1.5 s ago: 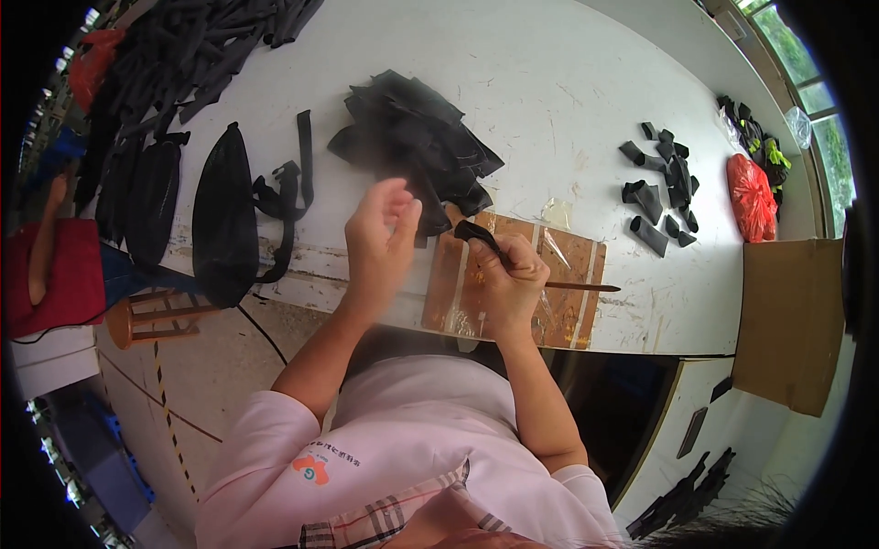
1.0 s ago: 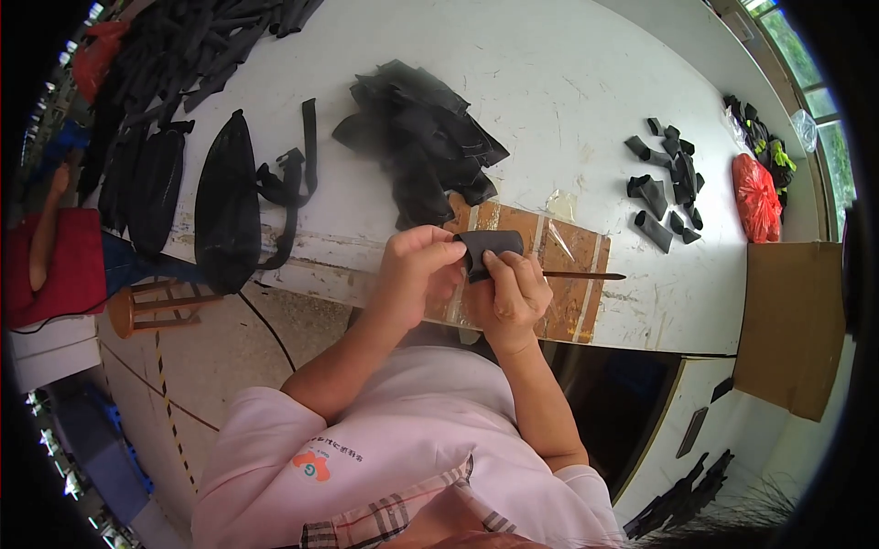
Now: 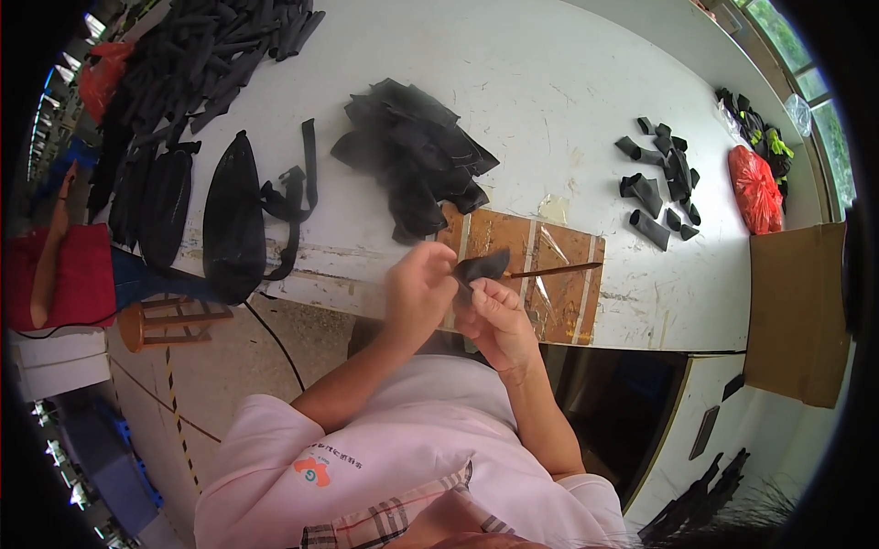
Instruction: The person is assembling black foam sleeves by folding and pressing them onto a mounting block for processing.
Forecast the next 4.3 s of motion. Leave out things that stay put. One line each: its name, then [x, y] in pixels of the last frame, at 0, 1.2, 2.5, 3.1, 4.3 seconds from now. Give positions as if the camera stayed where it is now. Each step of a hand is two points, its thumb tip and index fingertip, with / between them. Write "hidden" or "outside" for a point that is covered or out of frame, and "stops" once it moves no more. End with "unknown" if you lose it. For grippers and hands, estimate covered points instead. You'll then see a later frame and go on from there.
black foam sleeve: [482, 268] [529, 259] [564, 269] [537, 252] [609, 198]
left hand: [449, 284]/[454, 267] [529, 250]/[546, 238] [583, 272]/[573, 268] [538, 242]/[552, 239] [398, 213]/[399, 195]
right hand: [475, 291]/[476, 300] [557, 253]/[550, 273] [540, 277]/[539, 283] [532, 275]/[545, 281] [452, 239]/[457, 229]

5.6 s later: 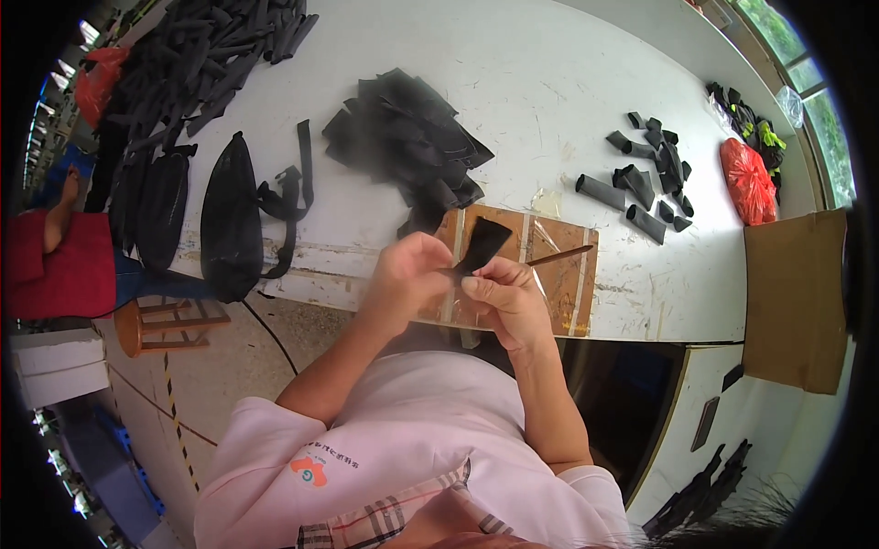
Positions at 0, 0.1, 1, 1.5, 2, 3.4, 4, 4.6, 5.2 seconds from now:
black foam sleeve: [481, 247] [473, 258] [560, 253] [510, 220] [532, 240] [520, 237] [673, 160] [603, 165] [603, 165]
left hand: [445, 276]/[449, 253] [436, 266]/[441, 247] [561, 254]/[584, 239] [507, 208]/[545, 197] [541, 241]/[550, 230] [557, 252]/[562, 244] [430, 199]/[416, 181] [444, 253]/[438, 250] [464, 273]/[461, 277]
right hand: [469, 278]/[472, 278] [468, 278]/[466, 287] [602, 243]/[593, 264] [557, 227]/[550, 243] [559, 240]/[557, 241] [525, 269]/[536, 272] [645, 193]/[608, 227] [464, 283]/[484, 248] [483, 292]/[493, 291]

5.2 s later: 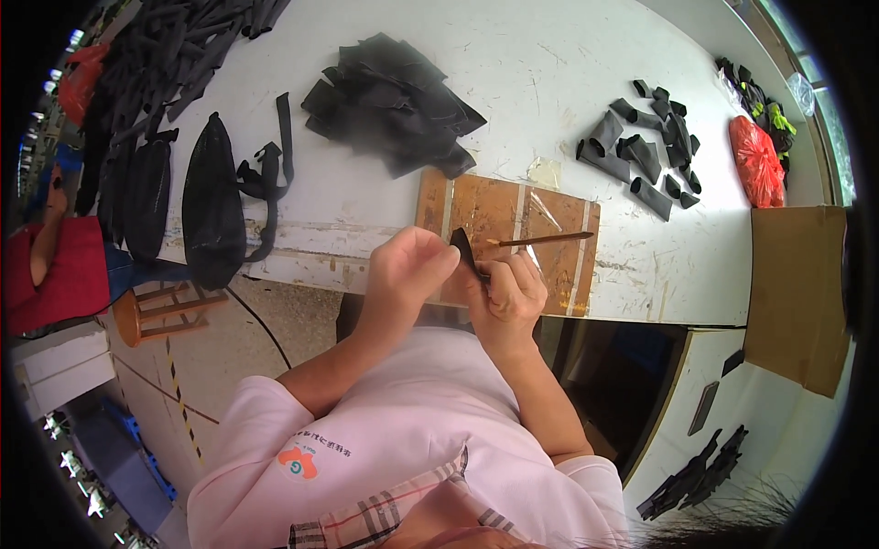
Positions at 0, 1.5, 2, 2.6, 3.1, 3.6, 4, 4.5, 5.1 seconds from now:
black foam sleeve: [466, 254] [467, 279] [454, 281] [464, 239] [464, 247] [515, 288] [580, 294] [556, 238] [571, 246]
left hand: [448, 252]/[446, 255] [464, 291]/[450, 286] [443, 271]/[443, 273] [445, 275]/[443, 257] [440, 262]/[447, 240] [496, 275]/[508, 258] [556, 261]/[604, 226] [536, 220]/[548, 188] [550, 238]/[548, 223]
right hand: [471, 270]/[481, 270] [469, 294]/[482, 289] [451, 299]/[468, 288] [471, 272]/[472, 263] [472, 263]/[471, 271] [513, 283]/[531, 283] [614, 236]/[611, 261] [551, 213]/[545, 231] [530, 258]/[558, 230]

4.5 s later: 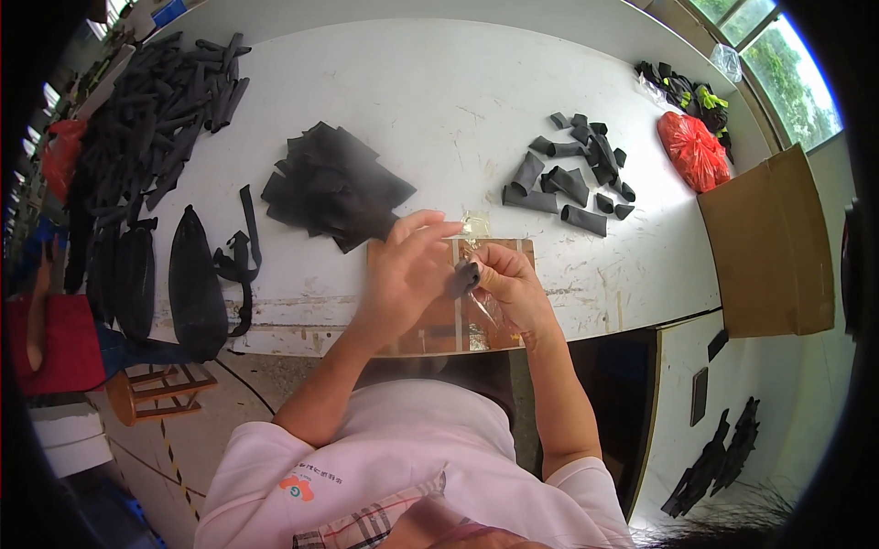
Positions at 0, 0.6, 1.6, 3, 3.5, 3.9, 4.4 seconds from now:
black foam sleeve: [466, 277] [471, 285] [478, 283] [553, 196] stops
black foam sleeve: hidden hidden hidden hidden [316, 181] [408, 316] [441, 315]
left hand: [454, 267]/[459, 238] [462, 279]/[460, 267] [489, 294]/[487, 283] [357, 222]/[355, 220] [348, 198]/[340, 196] [396, 303]/[392, 298] [417, 316]/[416, 318]
right hand: [471, 258]/[470, 275] [454, 300]/[474, 271] [461, 302]/[461, 294] [485, 306]/[469, 325] [430, 336]/[433, 348] [405, 311]/[411, 310] [439, 323]/[448, 317]

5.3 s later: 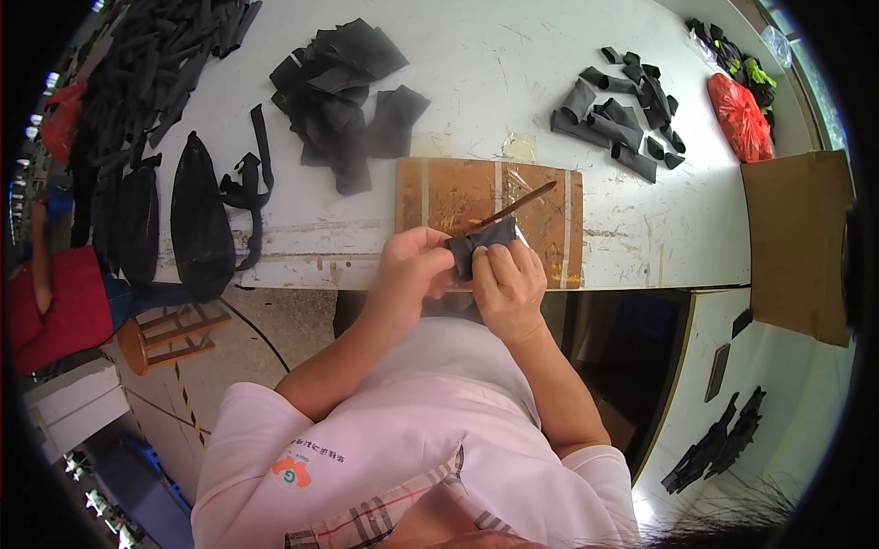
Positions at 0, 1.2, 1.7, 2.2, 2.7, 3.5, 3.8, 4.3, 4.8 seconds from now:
black foam sleeve: [481, 246] [466, 222] [459, 316] [547, 258] [514, 202] [537, 196] [535, 204] [500, 204] [681, 121]
left hand: [449, 255]/[453, 249] [436, 243]/[437, 224] [444, 323]/[497, 269] [520, 213]/[546, 183] [500, 178]/[505, 158] [550, 221]/[550, 201] [563, 223]/[561, 206] [479, 175]/[494, 175] [409, 133]/[406, 124]
right hand: [484, 267]/[484, 260] [465, 255]/[465, 259] [489, 280]/[486, 284] [575, 194]/[567, 223] [518, 195]/[516, 215] [505, 223]/[515, 216] [501, 224]/[502, 214] [486, 222]/[512, 225] [629, 134]/[587, 170]

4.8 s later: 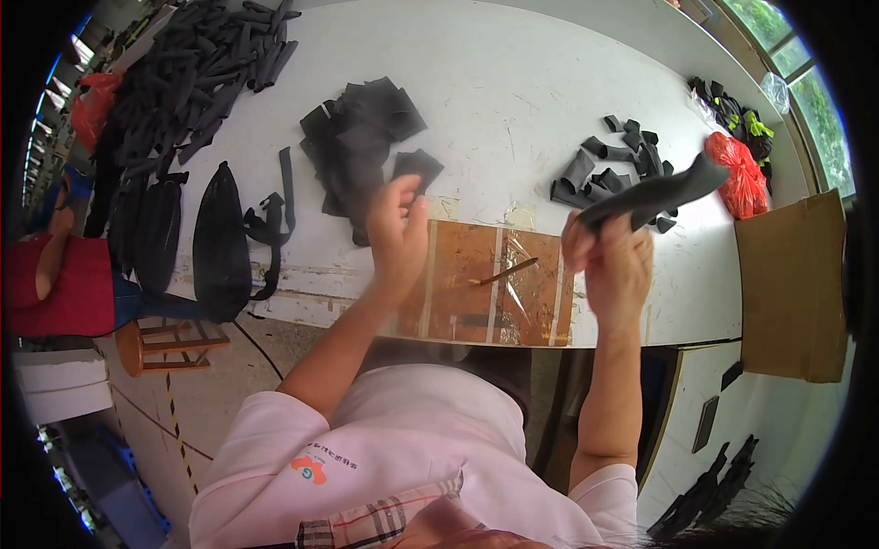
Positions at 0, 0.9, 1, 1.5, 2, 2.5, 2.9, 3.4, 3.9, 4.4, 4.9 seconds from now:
black foam sleeve: [416, 170] [471, 266] [471, 267] [469, 269] [464, 273] [438, 280] [462, 284] [457, 275] [417, 264] [436, 268] [462, 326]
left hand: [423, 197]/[420, 188] [412, 296]/[415, 280] [416, 299]/[418, 282] [425, 301]/[427, 290] [426, 301]/[428, 291] [422, 286]/[422, 282] [418, 306]/[422, 299] [431, 308]/[427, 305] [423, 299]/[417, 289] [421, 296]/[424, 288] [450, 348]/[469, 309]
right hand: [609, 210]/[573, 241] [453, 269]/[454, 262] [455, 268]/[455, 262] [457, 264]/[452, 264] [454, 263]/[447, 272] [433, 310]/[461, 298] [439, 316]/[442, 303] [446, 309]/[451, 298] [441, 305]/[446, 291] [443, 298]/[441, 310] [474, 315]/[471, 319]

